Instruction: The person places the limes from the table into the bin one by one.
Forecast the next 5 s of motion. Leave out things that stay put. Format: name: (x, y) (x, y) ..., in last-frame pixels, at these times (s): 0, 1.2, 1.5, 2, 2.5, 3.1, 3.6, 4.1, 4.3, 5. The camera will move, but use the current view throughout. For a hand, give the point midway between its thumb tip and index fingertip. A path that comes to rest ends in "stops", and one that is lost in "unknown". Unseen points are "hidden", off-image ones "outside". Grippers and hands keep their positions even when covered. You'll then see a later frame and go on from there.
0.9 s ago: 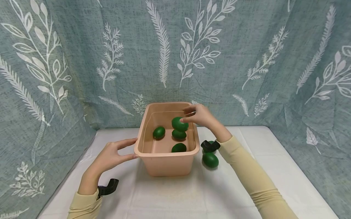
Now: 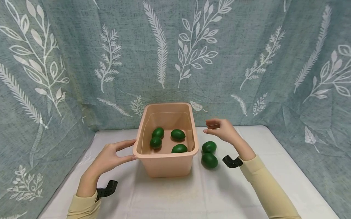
green lime: (209, 161) (209, 160) (209, 160) (212, 158) (212, 145) (205, 126) (190, 119) (164, 143) stops
right hand: (196, 126) (204, 156) (202, 158) (205, 156) (205, 144) (198, 126) (184, 119) (170, 116) (175, 115) (200, 128)

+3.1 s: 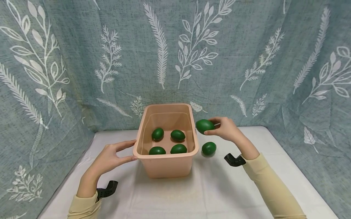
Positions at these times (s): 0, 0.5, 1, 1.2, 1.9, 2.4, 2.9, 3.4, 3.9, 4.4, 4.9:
green lime: (205, 127) (191, 120) (164, 143) stops
green lime: (209, 148) (209, 148) (209, 148) (209, 148) (209, 148) (209, 148) (209, 149) (211, 149) (213, 142) (213, 130) hidden
right hand: (198, 126) (184, 119) (171, 116) (175, 115) (200, 129) (200, 145) (201, 145) (202, 145) (204, 139) (204, 128) unknown

